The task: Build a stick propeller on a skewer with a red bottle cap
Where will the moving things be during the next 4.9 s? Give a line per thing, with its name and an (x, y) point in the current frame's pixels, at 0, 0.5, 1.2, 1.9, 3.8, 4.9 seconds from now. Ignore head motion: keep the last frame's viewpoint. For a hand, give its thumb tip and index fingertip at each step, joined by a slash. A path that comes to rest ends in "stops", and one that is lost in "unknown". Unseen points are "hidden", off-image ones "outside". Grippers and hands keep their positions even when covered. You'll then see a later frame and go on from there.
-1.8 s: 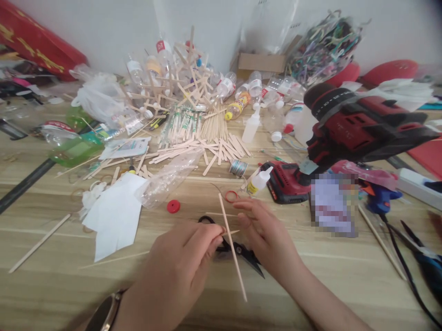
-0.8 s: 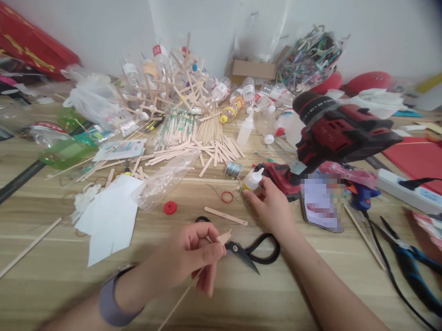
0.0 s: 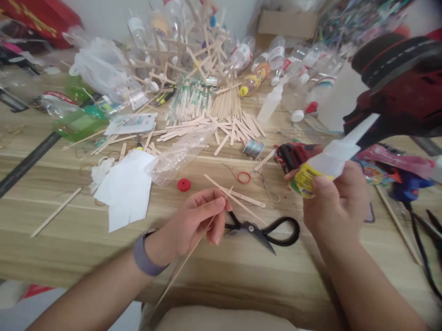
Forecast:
wooden skewer with flat stick propeller: (227, 195) (229, 200) (234, 209) (239, 217) stops
glue bottle with yellow label: (323, 167) (291, 178) (309, 182) (306, 199) (303, 216) (300, 214)
left hand: (226, 198)/(226, 213) (229, 203)/(227, 215) (233, 208)/(233, 223) (241, 213)/(235, 229) stops
right hand: (308, 173)/(312, 158) (297, 183)/(289, 173) (351, 190)/(309, 173) (314, 229)/(293, 193) (300, 249)/(279, 204) (290, 230)/(284, 205)

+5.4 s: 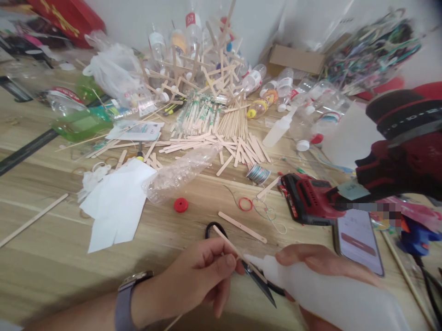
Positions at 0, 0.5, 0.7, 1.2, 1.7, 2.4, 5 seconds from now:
glue bottle with yellow label: (327, 294) (329, 295) (326, 296) (325, 295) (326, 294) (329, 292) (335, 297)

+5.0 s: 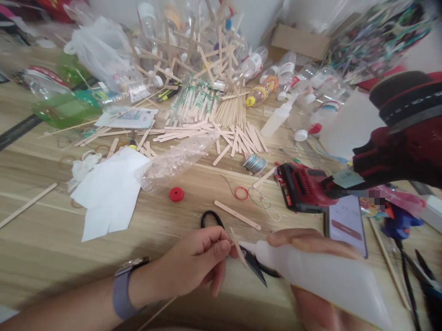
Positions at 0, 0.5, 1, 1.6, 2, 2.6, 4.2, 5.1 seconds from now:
glue bottle with yellow label: (326, 278) (322, 277) (325, 278) hidden hidden (321, 278) (322, 274) (321, 256)
left hand: (235, 238)/(229, 262) (234, 239)/(233, 264) (234, 238)/(236, 264) (238, 247)/(238, 263) (236, 243)/(236, 265) (238, 245)/(236, 266) (233, 237)/(234, 263) (239, 246)/(230, 265)
right hand: outside/(291, 246) outside/(294, 251) (321, 323)/(293, 250) unknown

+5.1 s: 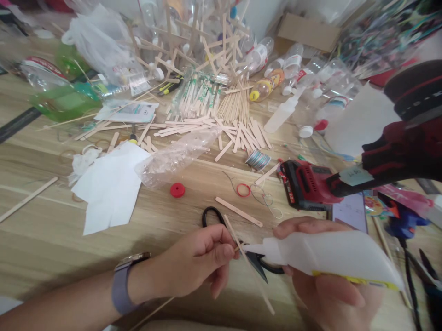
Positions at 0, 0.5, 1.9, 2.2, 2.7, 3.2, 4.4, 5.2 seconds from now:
wooden skewer with flat stick propeller: (240, 248) (241, 254) (244, 266) (244, 270) (241, 275) (243, 273) (245, 280) (242, 280)
glue bottle with yellow label: (328, 256) (333, 257) (309, 232) (302, 230) (305, 234) (307, 235) (307, 238) (306, 238)
left hand: (241, 243)/(232, 261) (241, 246)/(231, 266) (248, 255)/(236, 284) (247, 256)/(236, 288) (246, 261)/(230, 291) (249, 268)/(239, 288) (250, 283)/(233, 283) (252, 292)/(233, 286)
right hand: (349, 294)/(302, 231) (369, 305)/(309, 238) (334, 245)/(294, 206) (330, 244)/(290, 205) (340, 256)/(292, 212) (338, 253)/(292, 217) (343, 262)/(292, 219) (338, 261)/(289, 219)

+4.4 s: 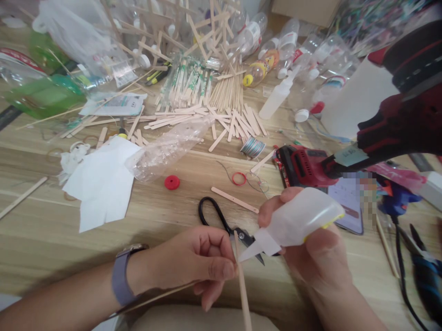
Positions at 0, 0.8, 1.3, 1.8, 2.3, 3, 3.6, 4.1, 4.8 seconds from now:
wooden skewer with flat stick propeller: (239, 264) (236, 264) (237, 260) (236, 260) (234, 262) (237, 259) (231, 254) (235, 256) (235, 256)
glue bottle with yellow label: (298, 219) (297, 219) (301, 220) (300, 219) (299, 221) (306, 223) (309, 224) (311, 225) (306, 224)
left hand: (243, 265)/(228, 267) (246, 274)/(228, 270) (242, 260)/(232, 272) (241, 257)/(233, 279) (244, 269)/(224, 266) (240, 257)/(231, 268) (243, 250)/(229, 265) (236, 247)/(229, 270) (238, 254)/(229, 272)
right hand: (332, 239)/(284, 202) (328, 238)/(281, 202) (332, 238)/(285, 202) (329, 239)/(285, 202) (328, 241)/(284, 204) (334, 244)/(291, 203) (333, 249)/(297, 205) (333, 255)/(295, 209) (332, 243)/(294, 203)

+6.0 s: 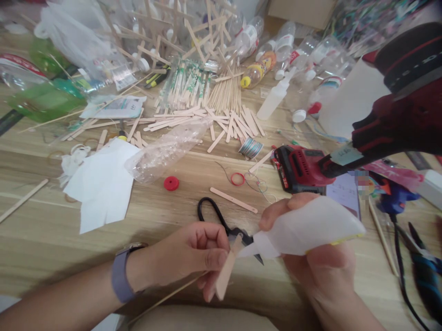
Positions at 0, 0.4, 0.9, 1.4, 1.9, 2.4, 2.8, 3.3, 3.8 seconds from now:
left hand: (236, 250)/(222, 259) (238, 261)/(225, 261) (238, 253)/(229, 265) (236, 249)/(230, 272) (233, 247)/(230, 273) (237, 255)/(227, 271) (244, 261)/(224, 267) (240, 261)/(225, 263) (239, 250)/(223, 267)
right hand: (333, 255)/(292, 208) (335, 259)/(295, 209) (337, 260)/(295, 208) (333, 258)/(295, 209) (334, 258)/(296, 209) (336, 262)/(293, 211) (336, 265)/(292, 211) (340, 269)/(292, 212) (344, 268)/(293, 212)

